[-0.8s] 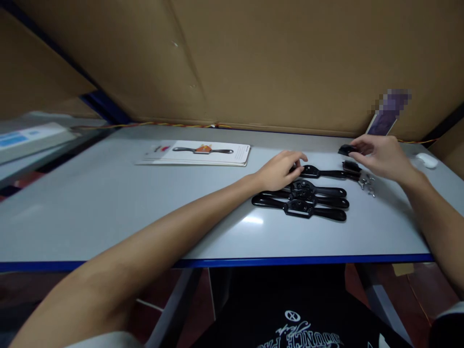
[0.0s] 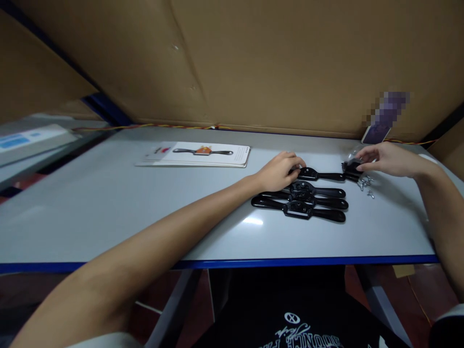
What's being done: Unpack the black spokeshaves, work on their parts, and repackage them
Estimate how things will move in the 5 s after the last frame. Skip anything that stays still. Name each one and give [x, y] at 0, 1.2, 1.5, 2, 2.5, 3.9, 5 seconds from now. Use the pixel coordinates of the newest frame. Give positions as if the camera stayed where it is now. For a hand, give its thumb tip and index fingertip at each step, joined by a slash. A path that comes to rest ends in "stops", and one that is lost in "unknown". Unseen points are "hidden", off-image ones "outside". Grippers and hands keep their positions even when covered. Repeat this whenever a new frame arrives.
black spokeshave body: [298, 210] [298, 210] [298, 210] [299, 203] [289, 184] [286, 183] [297, 193]
black spokeshave body: [302, 198] [302, 198] [302, 198] [304, 195] [293, 177] [289, 174] [289, 174]
black spokeshave body: [302, 189] [302, 189] [302, 189] [305, 188] [294, 172] [288, 167] [288, 167]
black spokeshave body: [307, 174] [307, 176] [306, 176] [307, 176] [292, 162] stops
steel spokeshave blade: hidden [352, 176] [351, 175] [350, 173] [350, 174] [309, 178] [299, 186]
left hand: [296, 170]/[304, 170] [296, 170]/[302, 172] [303, 167]/[306, 167] [320, 215]/[323, 184] [307, 191]/[310, 165] [276, 177]/[272, 181] [285, 181]/[284, 190]
right hand: [352, 169]/[353, 163] [349, 166]/[348, 163] [339, 172]/[337, 171] [340, 158]/[347, 167] [346, 162]/[346, 167] [312, 177]/[315, 183] [304, 186]/[299, 185]

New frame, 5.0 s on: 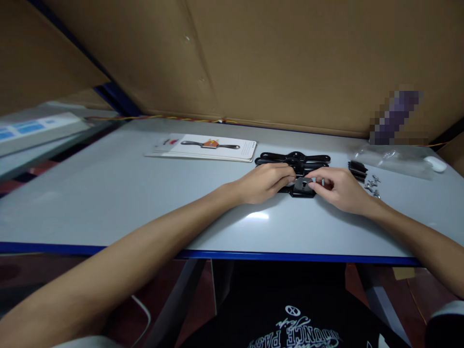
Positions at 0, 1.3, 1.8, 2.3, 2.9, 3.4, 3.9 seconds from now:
black cap plate: hidden [341, 170] [304, 187] stops
left hand: [291, 178]/[290, 187] [295, 191]/[302, 179] [295, 192]/[302, 180] [299, 189]/[303, 176] [296, 179]/[296, 185] [301, 182]/[301, 181] [300, 187]/[303, 181]
right hand: [309, 184]/[304, 182] [340, 174]/[343, 177] [309, 186]/[303, 185] [364, 169]/[368, 171] [363, 185]/[373, 190] [353, 181]/[359, 183] [349, 178]/[351, 180]

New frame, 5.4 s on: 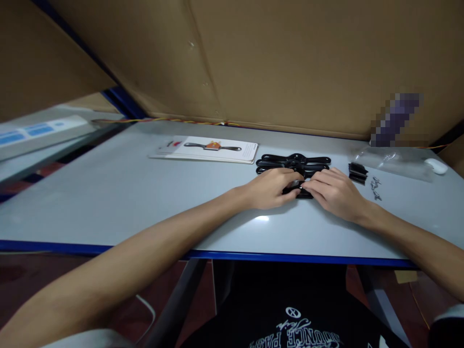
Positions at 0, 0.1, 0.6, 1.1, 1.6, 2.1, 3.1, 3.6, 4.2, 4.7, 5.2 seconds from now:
right hand: [308, 186]/[303, 190] [308, 185]/[302, 189] [308, 185]/[306, 187] [308, 186]/[308, 191] [305, 187]/[307, 192] [309, 188]/[298, 183] [314, 192]/[300, 193] [312, 193]/[297, 184] [312, 194]/[298, 184] stops

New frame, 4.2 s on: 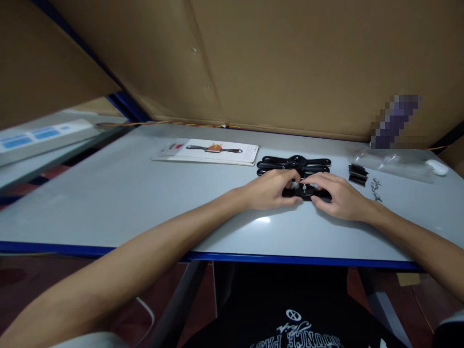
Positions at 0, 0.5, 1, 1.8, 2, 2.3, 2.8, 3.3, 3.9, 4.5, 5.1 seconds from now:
left hand: [300, 199]/[298, 188] [301, 198]/[297, 189] [297, 186]/[298, 189] stops
right hand: [312, 196]/[299, 186] [311, 198]/[298, 184] [311, 198]/[298, 184] [312, 199]/[304, 189] [312, 199]/[309, 192] [312, 200]/[300, 196] [311, 200]/[296, 190] [312, 199]/[305, 190] [313, 198]/[311, 197] [312, 199]/[308, 195] [311, 200]/[298, 194]

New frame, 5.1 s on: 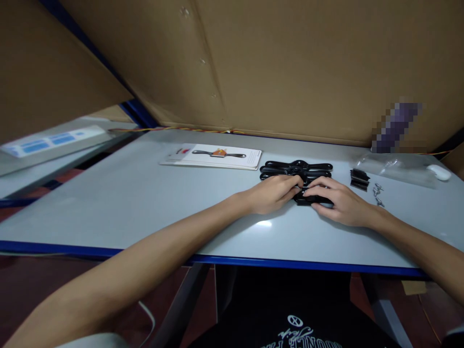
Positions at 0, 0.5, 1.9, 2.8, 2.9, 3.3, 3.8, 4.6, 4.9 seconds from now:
right hand: [313, 204]/[301, 198] [313, 204]/[299, 198] [319, 204]/[304, 193] [311, 190]/[304, 192] [311, 190]/[305, 192] [311, 191]/[305, 192] [311, 193]/[312, 197] [307, 205]/[311, 198] [307, 206]/[312, 198]

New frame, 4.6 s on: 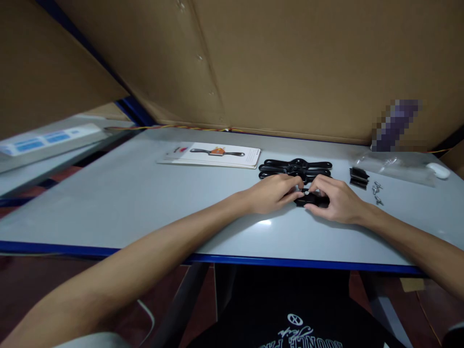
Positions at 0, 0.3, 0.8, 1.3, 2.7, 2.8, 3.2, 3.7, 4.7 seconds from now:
black spokeshave body: [306, 200] [306, 200] [306, 197] [305, 198] [304, 196] [304, 196] [304, 196] [306, 196] [298, 149]
black cap plate: [306, 197] [306, 197] [306, 195] [305, 195] [303, 194] [303, 194] [304, 195] [306, 193] [298, 147]
left hand: [301, 193]/[299, 194] [301, 193]/[296, 192] [302, 188]/[288, 199] [304, 185]/[285, 200] [306, 195]/[285, 202] [307, 196]/[286, 202] [306, 195]/[286, 201] [302, 186]/[288, 195] [289, 175]/[295, 167]
right hand: [306, 204]/[311, 197] [307, 205]/[311, 197] [305, 201]/[311, 197] [306, 202]/[309, 200] [306, 202]/[294, 191] [306, 202]/[295, 191] [305, 201]/[296, 191] [303, 203]/[305, 190] [295, 155]/[299, 149]

